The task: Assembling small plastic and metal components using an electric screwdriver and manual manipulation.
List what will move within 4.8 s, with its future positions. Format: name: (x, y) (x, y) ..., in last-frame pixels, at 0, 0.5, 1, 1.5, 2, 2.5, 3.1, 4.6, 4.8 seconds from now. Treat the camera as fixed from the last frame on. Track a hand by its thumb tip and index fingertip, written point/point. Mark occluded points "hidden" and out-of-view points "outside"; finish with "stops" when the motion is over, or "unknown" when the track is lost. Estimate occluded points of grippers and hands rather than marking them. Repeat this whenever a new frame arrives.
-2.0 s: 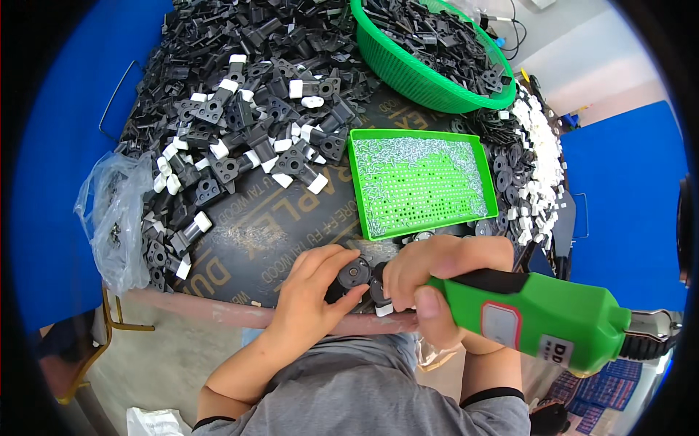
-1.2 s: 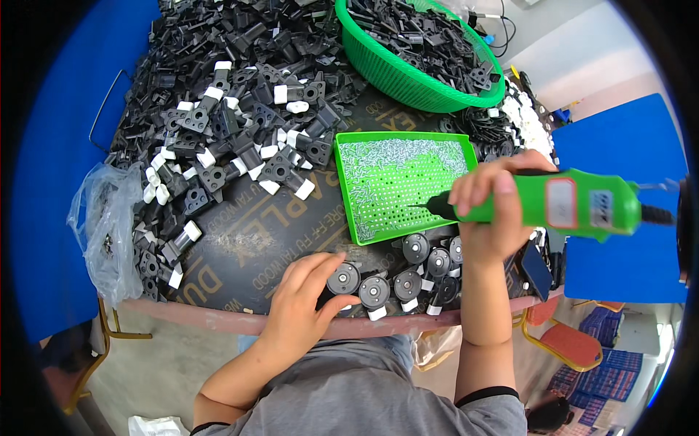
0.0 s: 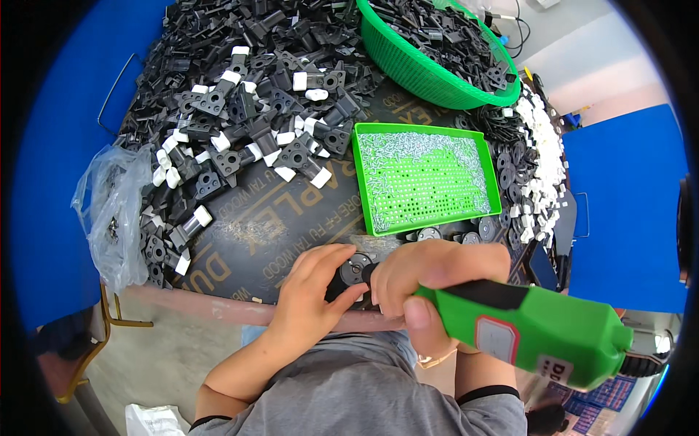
green electric screwdriver: (519, 325) (514, 316) (517, 308) (528, 327) (534, 327) (514, 324) (527, 314) (508, 339) (507, 339)
left hand: (360, 289)/(351, 249) (361, 289)/(352, 249) (365, 290)/(353, 250) (354, 284)/(347, 259) (347, 283)/(350, 271) (361, 289)/(352, 250) (361, 290)/(350, 252) (359, 286)/(352, 244) (360, 286)/(352, 243)
right hand: (390, 308)/(427, 270) (386, 296)/(420, 259) (394, 295)/(429, 256) (428, 337)/(466, 286) (416, 339)/(472, 291) (414, 321)/(457, 277) (409, 298)/(442, 259) (417, 335)/(455, 297) (412, 333)/(453, 294)

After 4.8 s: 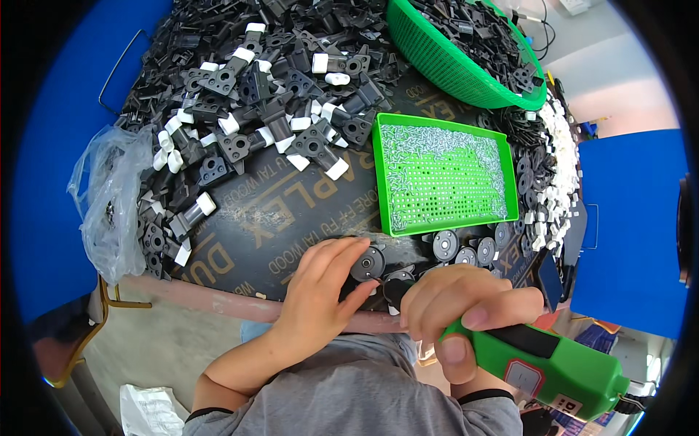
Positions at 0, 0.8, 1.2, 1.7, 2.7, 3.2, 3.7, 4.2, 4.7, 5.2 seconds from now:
green electric screwdriver: (524, 362) (613, 295) (592, 269) (583, 250) (580, 238) (572, 234) (591, 258) (580, 323) (582, 321) (607, 311)
black disc assembly with white tip: (368, 264) (364, 262) (352, 250) (366, 267) (353, 267) stops
left hand: (369, 285)/(365, 241) (369, 280)/(360, 240) (347, 266)/(339, 226) (357, 281)/(357, 242) (445, 282)/(460, 247) (447, 287)/(457, 249) (447, 283)/(460, 246) (447, 282)/(462, 247) (447, 280)/(461, 247) (449, 277)/(461, 236)
right hand: (432, 351)/(477, 313) (585, 287)/(599, 253) (578, 259)/(584, 259) (435, 297)/(495, 265) (569, 212)/(582, 198) (548, 201)/(565, 185) (583, 231)/(596, 210) (534, 327)/(567, 289) (538, 329)/(559, 292) (606, 306)/(610, 272)

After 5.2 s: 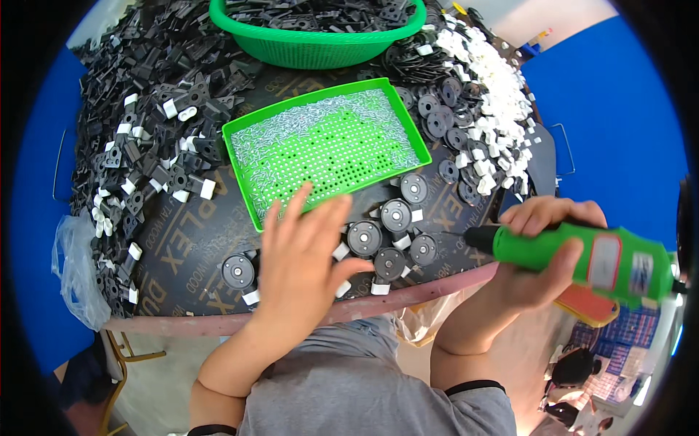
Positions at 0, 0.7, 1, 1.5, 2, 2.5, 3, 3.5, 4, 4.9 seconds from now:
green electric screwdriver: (579, 256) (527, 150) stops
black disc assembly with white tip: (238, 271) (238, 271) (238, 271) (238, 271) (238, 271) (240, 269) (241, 267) (435, 346) hidden hidden
black disc assembly with white tip: hidden (324, 264) (324, 266) (301, 251) (293, 240) (210, 289) hidden hidden hidden hidden
black disc assembly with white tip: (389, 264) (374, 266) (371, 258) (468, 321) hidden hidden hidden hidden hidden hidden
black disc assembly with white tip: (325, 224) (325, 224) (325, 239) hidden hidden hidden hidden hidden hidden hidden
black disc assembly with white tip: (364, 238) (364, 238) (364, 238) (364, 238) (364, 238) (364, 238) (376, 307) hidden hidden hidden
black disc assembly with white tip: (395, 215) (395, 215) (395, 215) (395, 215) (395, 215) (395, 215) (395, 215) (395, 215) (395, 215) (460, 330)
black disc assembly with white tip: (414, 189) (414, 189) (414, 189) (414, 189) (414, 189) (414, 189) (414, 189) (414, 189) (414, 189) (450, 320)
left hand: (353, 258)/(344, 210) (350, 276)/(319, 215) (341, 259)/(321, 208) (316, 251)/(303, 231) (312, 230)/(298, 225) (215, 269)/(192, 249) (266, 276)/(243, 245) (439, 354)/(460, 332) (418, 329)/(429, 319) (202, 228)/(189, 201)
right hand: (570, 252)/(572, 196) (353, 259)/(378, 216) (354, 256)/(373, 228) (448, 319)/(456, 305) (424, 306)/(433, 300) (325, 268)/(337, 233) (374, 319)/(388, 277) (477, 303)/(450, 285) (455, 292)/(457, 290) (443, 330)/(441, 306)

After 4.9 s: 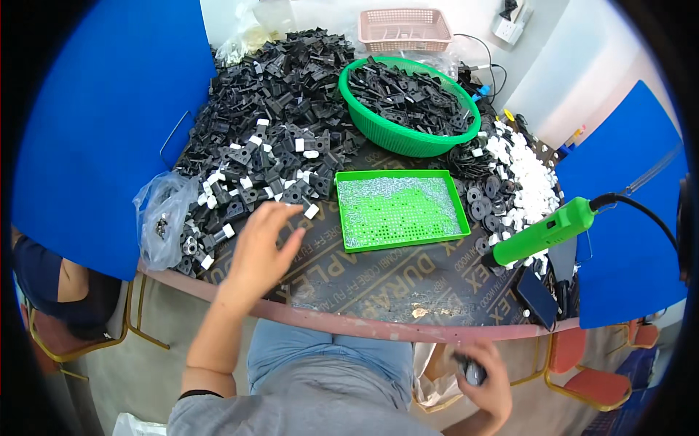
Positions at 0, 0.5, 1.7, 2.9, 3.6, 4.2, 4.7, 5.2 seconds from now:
green tray of screws: (400, 209) (400, 209) (393, 191) stops
black bracket with metal plate and white tip: hidden hidden hidden hidden (311, 223) (390, 284) (382, 284) (397, 283)
black bracket with white tip: hidden hidden hidden (314, 241) (314, 241) (443, 285) (441, 281) (451, 275)
black bracket with white tip: hidden hidden hidden (319, 283) (319, 283) (319, 283) (329, 289) (371, 274)
left hand: (300, 234)/(299, 211) (330, 182)/(342, 163) (289, 187)/(293, 171) (295, 219)/(302, 197) (322, 232)/(329, 214) (395, 279)/(400, 271) (315, 301)/(336, 276) (370, 293)/(362, 260)
right hand: (458, 373)/(460, 348) (428, 384)/(434, 342) (360, 229)/(352, 217) (465, 210)/(476, 200) (399, 227)/(410, 219) (446, 293)/(449, 298) (429, 298)/(452, 273) (394, 293)/(400, 267)

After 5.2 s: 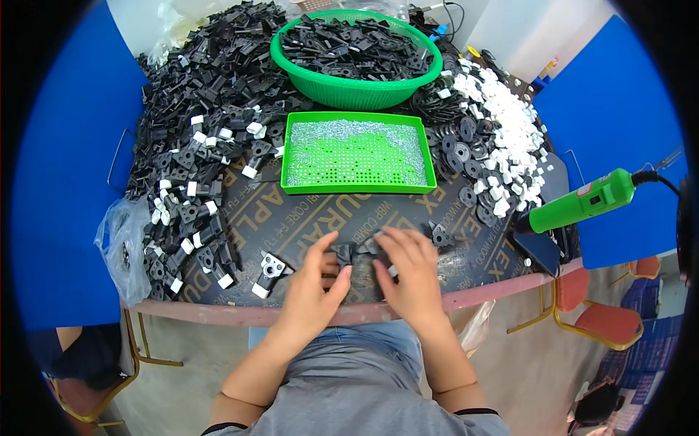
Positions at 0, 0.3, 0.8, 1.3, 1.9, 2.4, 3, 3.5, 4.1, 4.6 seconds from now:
black bracket with metal plate and white tip: (270, 271) (270, 271) (283, 266) (323, 265) (301, 271) hidden hidden hidden hidden hidden
black bracket with metal plate and white tip: (380, 256) (372, 276) stops
black bracket with white tip: (439, 237) (438, 245) (436, 258) (443, 262) (434, 257) (434, 257) (434, 257) (434, 257) (434, 257) hidden
black bracket with white tip: (347, 254) (402, 248) (405, 252) stops
black bracket with white tip: hidden hidden hidden hidden (218, 233) (218, 233) (218, 233) (245, 246) (270, 262) (286, 240)
black bracket with white tip: hidden hidden hidden hidden (284, 268) (255, 267) (283, 273) stops
left hand: (352, 273)/(336, 237) (351, 267)/(341, 233) (293, 284)/(282, 245) (247, 266)/(217, 230) (271, 284)/(258, 250) (252, 278)/(231, 249) (262, 295)/(259, 274) (226, 261)/(224, 239) (258, 273)/(257, 261) (262, 269)/(265, 252)
right hand: (379, 266)/(380, 238) (407, 259)/(410, 228) (432, 281)/(429, 238) (443, 260)/(448, 240) (315, 282)/(289, 260) (286, 275)/(260, 251) (304, 260)/(291, 250) (254, 259)/(228, 224) (266, 264)/(252, 247) (301, 225)/(296, 203)

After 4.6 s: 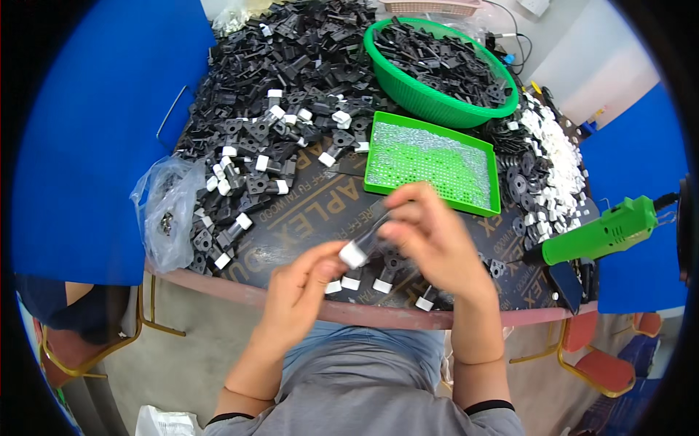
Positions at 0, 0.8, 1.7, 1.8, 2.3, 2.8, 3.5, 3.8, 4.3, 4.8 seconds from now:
black bracket with metal plate and white tip: (442, 282) (442, 282) (435, 282) (433, 286) (433, 286) (424, 280) (422, 279) stops
black bracket with white tip: (471, 268) (471, 268) (470, 243) (470, 243) (473, 240) (473, 240) (481, 234) stops
black bracket with white tip: (369, 237) (434, 236) (434, 236) (434, 236) (453, 229) (452, 230) (454, 233) (456, 237) stops
black bracket with white tip: hidden (401, 248) (415, 224) stops
left hand: (336, 262)/(339, 244) (392, 275)/(397, 228) (421, 310)/(448, 280) (411, 294)/(440, 263) (418, 270)/(444, 241) (418, 291)/(433, 260) (451, 289)/(457, 242) (458, 294)/(459, 246) (414, 303)/(426, 257) (394, 253)/(408, 219)
right hand: (390, 225)/(389, 202) (469, 276)/(480, 247) (482, 290)/(489, 266) (483, 291)/(490, 268) (473, 270)/(473, 253) (483, 288)/(494, 268) (475, 260)/(482, 230) (478, 282)/(491, 257) (481, 287)/(490, 273) (492, 290)/(496, 283)

